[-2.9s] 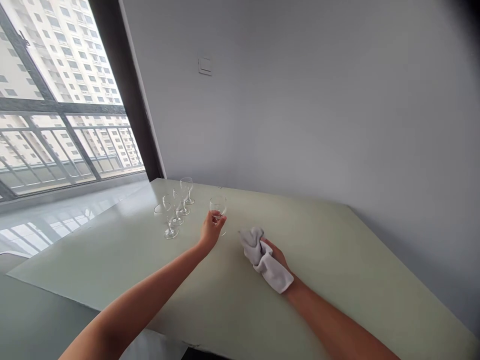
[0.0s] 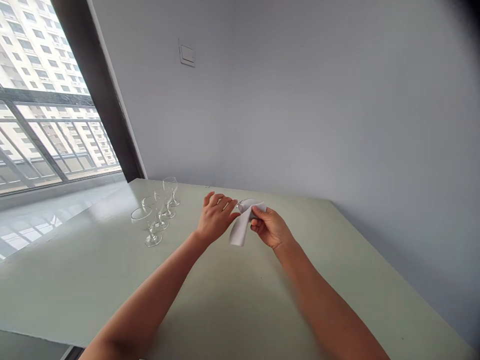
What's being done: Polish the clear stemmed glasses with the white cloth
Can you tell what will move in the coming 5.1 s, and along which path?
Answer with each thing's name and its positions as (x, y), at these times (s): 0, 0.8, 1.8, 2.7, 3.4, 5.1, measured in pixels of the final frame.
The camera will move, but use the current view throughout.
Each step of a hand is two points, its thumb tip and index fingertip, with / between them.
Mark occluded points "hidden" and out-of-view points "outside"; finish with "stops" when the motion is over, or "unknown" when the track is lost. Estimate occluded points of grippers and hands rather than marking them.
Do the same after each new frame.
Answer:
white cloth: (245, 220) (255, 220) (247, 221) (246, 219) (249, 226) hidden
clear stemmed glass: (243, 208) (247, 211) (241, 210) (239, 208) (235, 222) (250, 211)
left hand: (237, 212)/(238, 204) (239, 216)/(239, 217) (232, 214)/(236, 208) (233, 211)/(232, 208) (231, 227)/(226, 234) (251, 223)/(246, 229)
right hand: (251, 206)/(249, 209) (254, 215)/(250, 216) (248, 214)/(245, 216) (249, 212)/(247, 215) (252, 233)/(254, 239) unknown

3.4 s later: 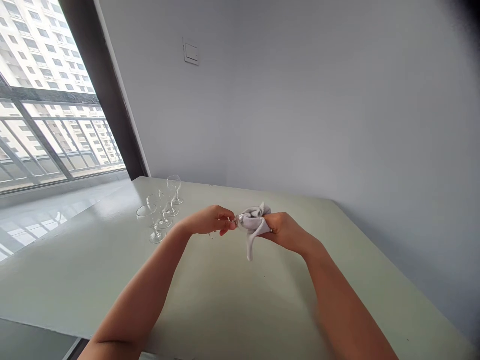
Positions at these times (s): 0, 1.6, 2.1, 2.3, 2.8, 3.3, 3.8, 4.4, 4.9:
white cloth: (255, 225) hidden (252, 220) (254, 219) (241, 234) (262, 204) (262, 214) (240, 227) (233, 251)
clear stemmed glass: (240, 221) (255, 210) (260, 203) (257, 198) (238, 203) (225, 197) stops
left hand: (237, 226)/(230, 233) (256, 222)/(250, 228) (249, 221)/(251, 207) (246, 213)/(250, 210) (245, 210)/(242, 196) (230, 196)/(227, 196) (230, 194)/(233, 198) (233, 199)/(218, 189) (235, 201)/(220, 191)

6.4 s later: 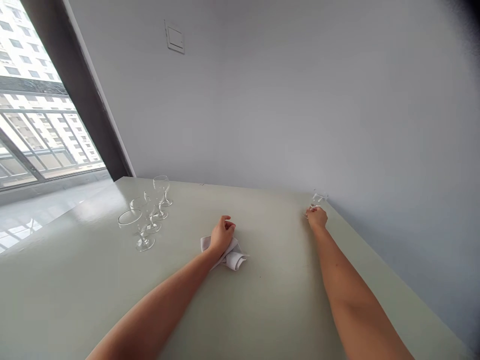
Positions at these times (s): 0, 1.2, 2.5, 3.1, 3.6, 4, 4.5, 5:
white cloth: (227, 255) (233, 246) hidden (231, 254) (235, 264) (227, 261) (230, 245) (252, 257)
clear stemmed glass: (137, 229) (137, 229) (178, 224) (223, 221) (229, 231) (229, 230) (231, 229) (240, 235)
left hand: (233, 226)/(232, 219) (199, 215)/(195, 209) (184, 231)/(181, 223) (225, 229)/(215, 214) (230, 236)/(226, 221) (227, 234)/(225, 220) (224, 232)/(225, 229) (237, 242)/(238, 240)
right hand: (309, 211)/(310, 208) (225, 269)/(219, 254) unknown

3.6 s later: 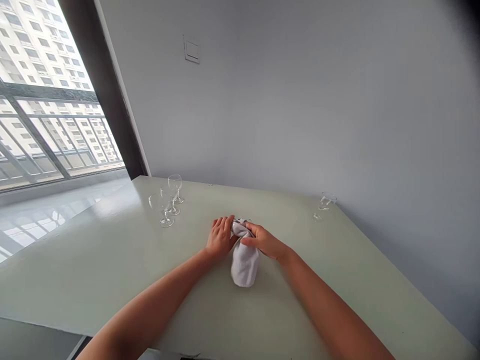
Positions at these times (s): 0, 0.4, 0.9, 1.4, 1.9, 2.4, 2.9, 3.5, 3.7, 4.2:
white cloth: (244, 257) (236, 255) (239, 241) (260, 251) (262, 261) (253, 254) (252, 250) (247, 250) (248, 251) (274, 205)
clear stemmed glass: (238, 228) (238, 227) (239, 226) (249, 231) (246, 245) (242, 244) (244, 233) (243, 228) (242, 234) (236, 226)
left hand: (239, 233)/(235, 218) (235, 230)/(234, 217) (233, 229)/(234, 226) (246, 237)/(247, 237) (245, 240)/(244, 252) (240, 246)/(237, 253) (237, 237)/(240, 236) (235, 229)/(240, 221) (237, 237)/(241, 233) (234, 232)/(234, 230)
right hand: (243, 238)/(234, 229) (243, 242)/(235, 232) (247, 229)/(243, 226) (262, 240)/(257, 237) (269, 251)/(259, 245) (261, 254)/(251, 247) (259, 244)/(253, 238) (252, 238)/(242, 228) (254, 248)/(243, 238) (272, 220)/(263, 211)

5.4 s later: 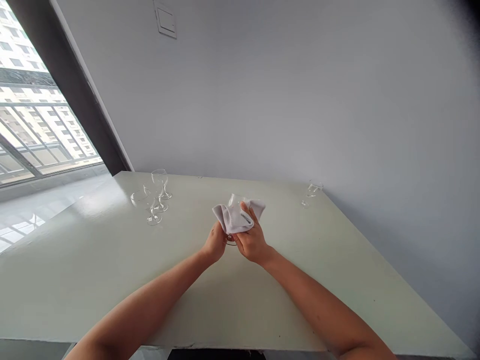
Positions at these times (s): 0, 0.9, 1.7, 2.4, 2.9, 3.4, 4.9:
white cloth: (238, 215) (230, 229) (239, 236) (228, 248) (231, 267) (233, 271) (232, 261)
clear stemmed glass: (233, 220) (229, 214) (212, 212) (206, 210) (202, 209) (227, 212) (291, 192)
left hand: (228, 219)/(235, 215) (223, 217)/(220, 211) (223, 214)/(219, 212) (220, 209)/(215, 207) (217, 209)/(205, 203) unknown
right hand: (233, 233)/(225, 228) (231, 224)/(224, 222) (236, 221)/(233, 222) (234, 220)/(229, 223) (220, 248)/(222, 244) (227, 223)/(228, 224) (221, 257)/(222, 250)

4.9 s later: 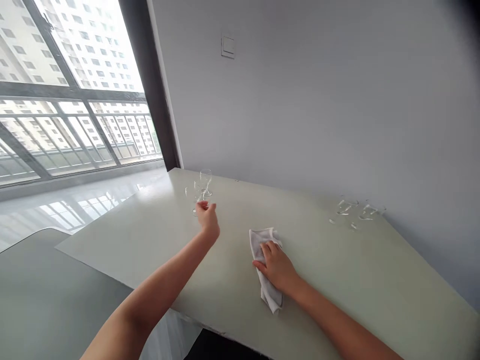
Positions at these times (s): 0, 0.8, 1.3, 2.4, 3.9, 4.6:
white cloth: (266, 266) (285, 231) (274, 225) (281, 234) (279, 241) (310, 225)
clear stemmed glass: (198, 200) (246, 204) (264, 214) (278, 219) (274, 224) (272, 225)
left hand: (216, 204)/(209, 203) (247, 212)/(246, 209) (255, 218)/(257, 210) (276, 227)/(271, 219) (268, 230)/(266, 229) (268, 230)/(262, 234)
right hand: (257, 259)/(257, 252) (298, 215)/(298, 217) (272, 228)/(266, 225) (290, 224)/(284, 225) (284, 237)/(281, 240) (314, 229)/(301, 221)

